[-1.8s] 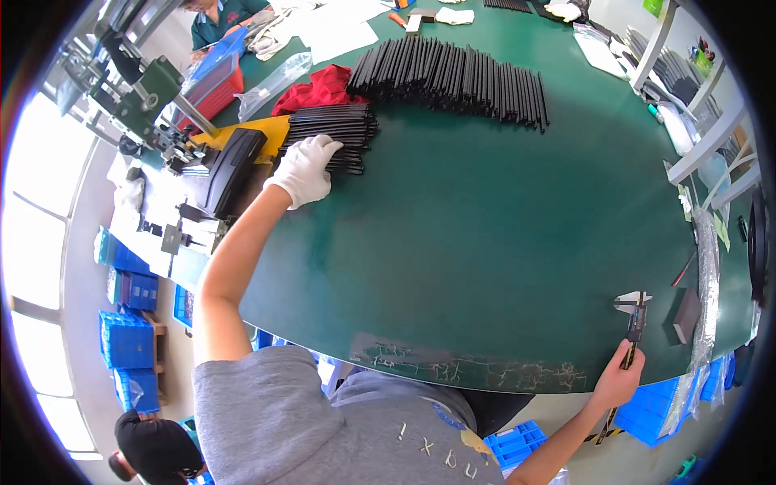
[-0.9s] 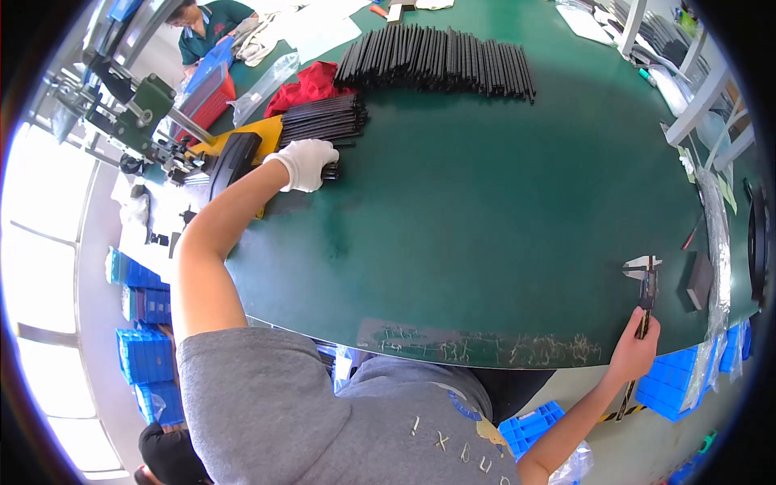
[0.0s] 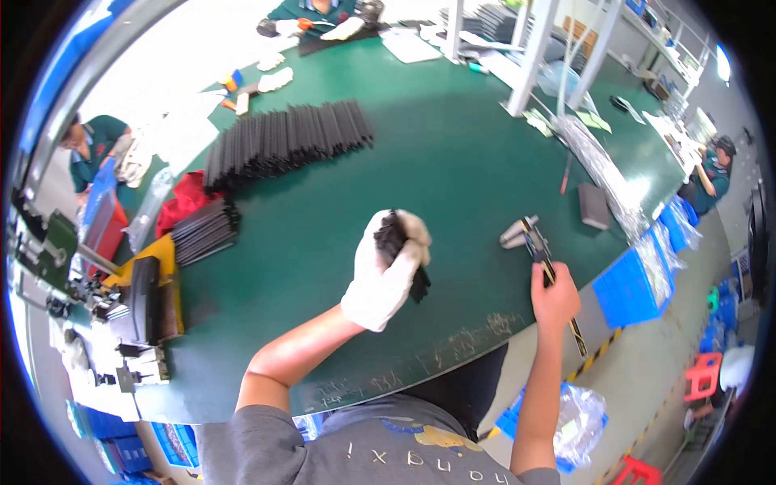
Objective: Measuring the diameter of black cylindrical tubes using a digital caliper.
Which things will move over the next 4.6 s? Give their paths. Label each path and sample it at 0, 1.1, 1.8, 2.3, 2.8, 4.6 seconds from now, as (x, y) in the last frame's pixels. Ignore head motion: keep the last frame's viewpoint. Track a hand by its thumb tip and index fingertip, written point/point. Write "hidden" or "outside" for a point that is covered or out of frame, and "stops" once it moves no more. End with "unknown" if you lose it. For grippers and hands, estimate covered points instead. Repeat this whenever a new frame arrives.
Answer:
digital caliper: (540, 251) (567, 282) (556, 282) (549, 288) (544, 288) (539, 293)
bundle of black tubes: (399, 252) (452, 310) (453, 319) (452, 325) stops
left hand: (417, 247)/(414, 238) (475, 305)/(484, 297) (475, 313)/(488, 300) (475, 320)/(487, 307) (477, 323)/(491, 310) (477, 326)/(500, 311)
right hand: (538, 266)/(551, 267) (571, 307)/(607, 307) (556, 321)/(582, 297) (551, 322)/(573, 301) (548, 321)/(573, 309) (546, 328)/(567, 307)

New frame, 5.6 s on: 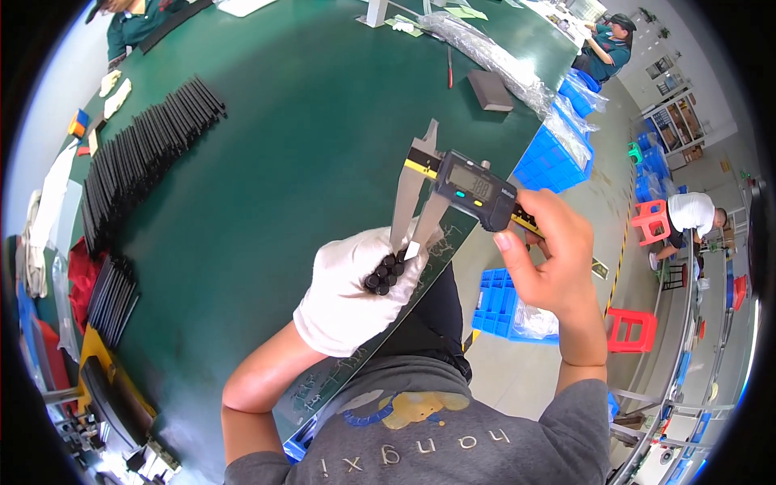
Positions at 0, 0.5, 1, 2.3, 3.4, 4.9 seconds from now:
digital caliper: (477, 192) (476, 209) (475, 205) (463, 209) (464, 205) (451, 218)
bundle of black tubes: (386, 274) (391, 276) (388, 271) (378, 276) (385, 273) (356, 242)
left hand: (411, 259)/(424, 239) (410, 256)/(416, 220) (404, 239)/(403, 219) (402, 260)/(411, 218) (403, 250)/(406, 218) (370, 240)/(359, 184)
right hand: (490, 238)/(508, 207) (492, 254)/(517, 227) (488, 252)/(523, 232) (486, 248)/(512, 224) (484, 250)/(512, 226) (458, 267)/(496, 250)

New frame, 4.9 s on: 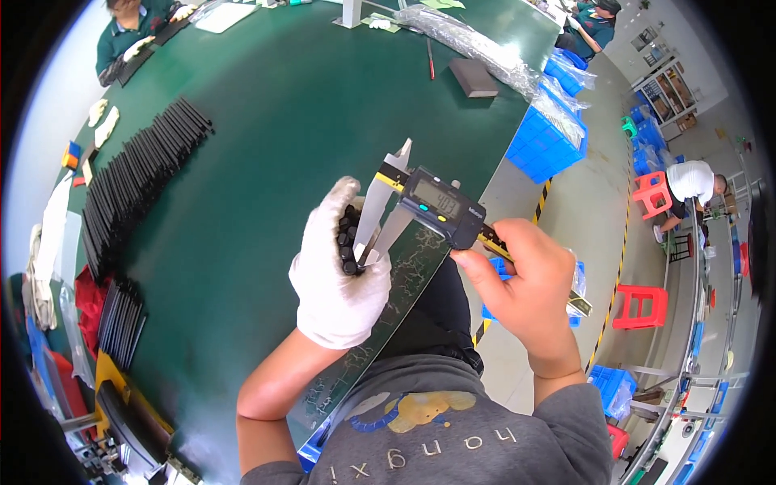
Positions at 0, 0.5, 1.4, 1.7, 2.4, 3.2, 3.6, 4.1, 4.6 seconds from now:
digital caliper: (443, 209) (454, 202) (450, 213) (457, 178) (436, 184) (437, 197) (417, 215) (297, 206) (255, 225)
bundle of black tubes: (349, 241) (366, 241) (361, 248) (384, 264) (396, 278) (332, 245) (338, 233) hidden hidden
left hand: (364, 238)/(347, 184) (383, 239)/(361, 187) (391, 239)/(370, 197) (411, 260)/(421, 231) (416, 307)/(435, 286) (307, 196)/(319, 205) (315, 194)/(312, 200) (329, 210)/(358, 210) (353, 244)/(323, 198)
right hand: (454, 257)/(492, 236) (466, 251)/(495, 227) (471, 254)/(500, 225) (481, 217)/(500, 185) (460, 216)/(480, 180) (440, 231)/(441, 215) (393, 274)/(412, 217) (339, 229)/(348, 204) (321, 244)/(329, 230)

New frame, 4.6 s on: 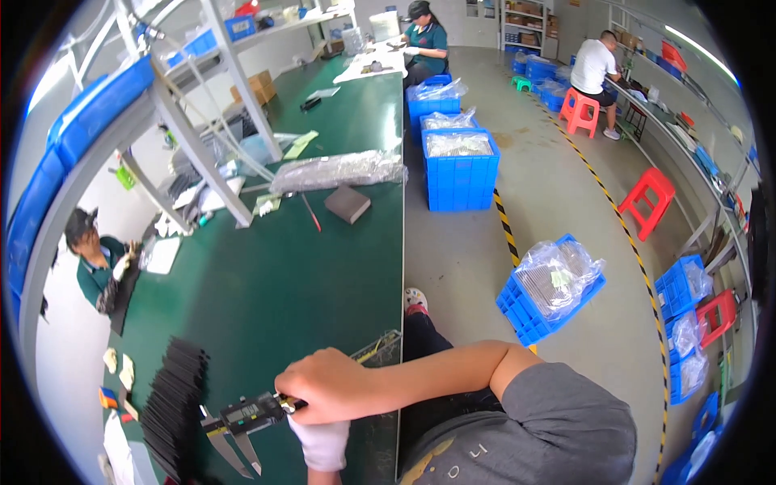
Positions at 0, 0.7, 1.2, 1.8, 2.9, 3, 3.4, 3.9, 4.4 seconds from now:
digital caliper: (253, 413) (350, 307) (351, 315) (355, 316) (350, 324) (350, 323) (353, 306) (350, 319) (349, 327)
bundle of black tubes: hidden (326, 395) (328, 402) (334, 405) (331, 409) (330, 409) (334, 394) (333, 399) (327, 406)
left hand: (333, 391)/(297, 371) (333, 376)/(326, 367) (342, 380)/(330, 375) (354, 386)/(341, 371) (354, 388)/(342, 374) (352, 387)/(341, 374) (346, 374)/(337, 363) (349, 381)/(344, 369) (349, 388)/(340, 380)
right hand: (301, 405)/(300, 395) (376, 330)/(375, 302) (379, 339)/(375, 309) (382, 333)/(391, 305) (378, 338)/(391, 307) (379, 337)/(391, 307) (384, 326)/(384, 297) (378, 334)/(378, 308) (376, 339)/(384, 310)

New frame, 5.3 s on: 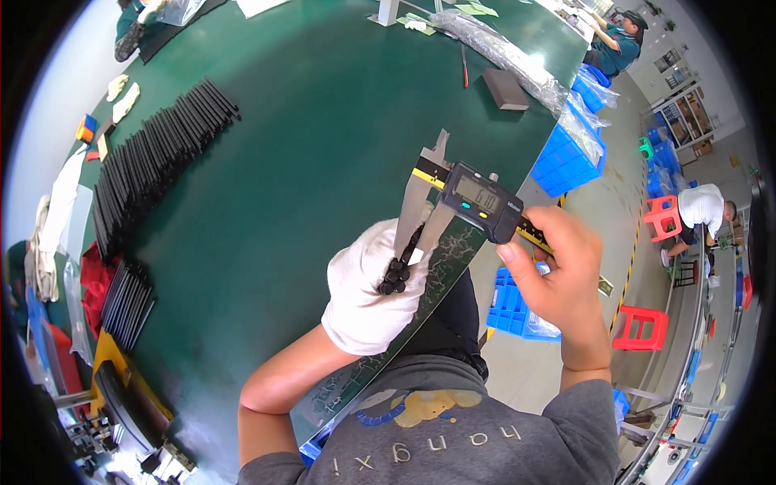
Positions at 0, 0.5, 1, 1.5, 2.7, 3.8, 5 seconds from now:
digital caliper: (483, 202) (479, 204) (464, 205) (475, 201) (469, 214) (482, 178) (457, 185)
bundle of black tubes: (398, 270) (395, 270) (381, 270) (392, 270) (382, 277) (406, 259) (403, 289)
left hand: (419, 258)/(427, 231) (415, 238)/(413, 218) (400, 245)/(400, 212) (413, 239)/(411, 216) (403, 262)/(406, 214) (438, 269)/(444, 247) (421, 325)/(441, 308)
right hand: (497, 246)/(522, 224) (490, 250)/(521, 233) (485, 249)/(514, 231) (488, 247)/(519, 230) (485, 255)/(517, 241) (502, 219)/(522, 193) (477, 214)/(499, 175)

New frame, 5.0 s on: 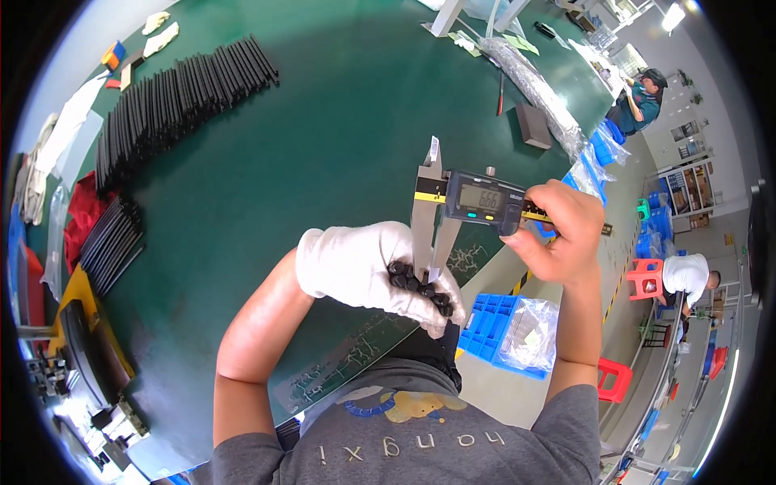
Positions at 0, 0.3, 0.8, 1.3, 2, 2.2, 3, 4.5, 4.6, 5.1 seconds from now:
digital caliper: (486, 202) (475, 206) (482, 197) (470, 202) (504, 223) (502, 224) (504, 221) (485, 182) (481, 182) (478, 191)
bundle of black tubes: (420, 287) (414, 289) (422, 283) (418, 287) (412, 250) (408, 252) (415, 255) (328, 194) (279, 161) (202, 88)
left hand: (431, 326)/(452, 313) (433, 328)/(453, 314) (439, 324)/(455, 309) (438, 324)/(458, 311) (443, 242)/(442, 214) (438, 239)/(435, 209) (437, 240)/(440, 208) (355, 179)/(344, 188) (300, 139)/(290, 151) (209, 78)/(201, 78)
right hand: (499, 232)/(526, 202) (493, 238)/(524, 210) (498, 231)/(519, 204) (489, 237)/(519, 216) (510, 266)/(528, 252) (505, 268)/(530, 255) (508, 267)/(533, 250) (488, 203)/(497, 207) (483, 203)/(493, 206) (479, 210)/(491, 211)

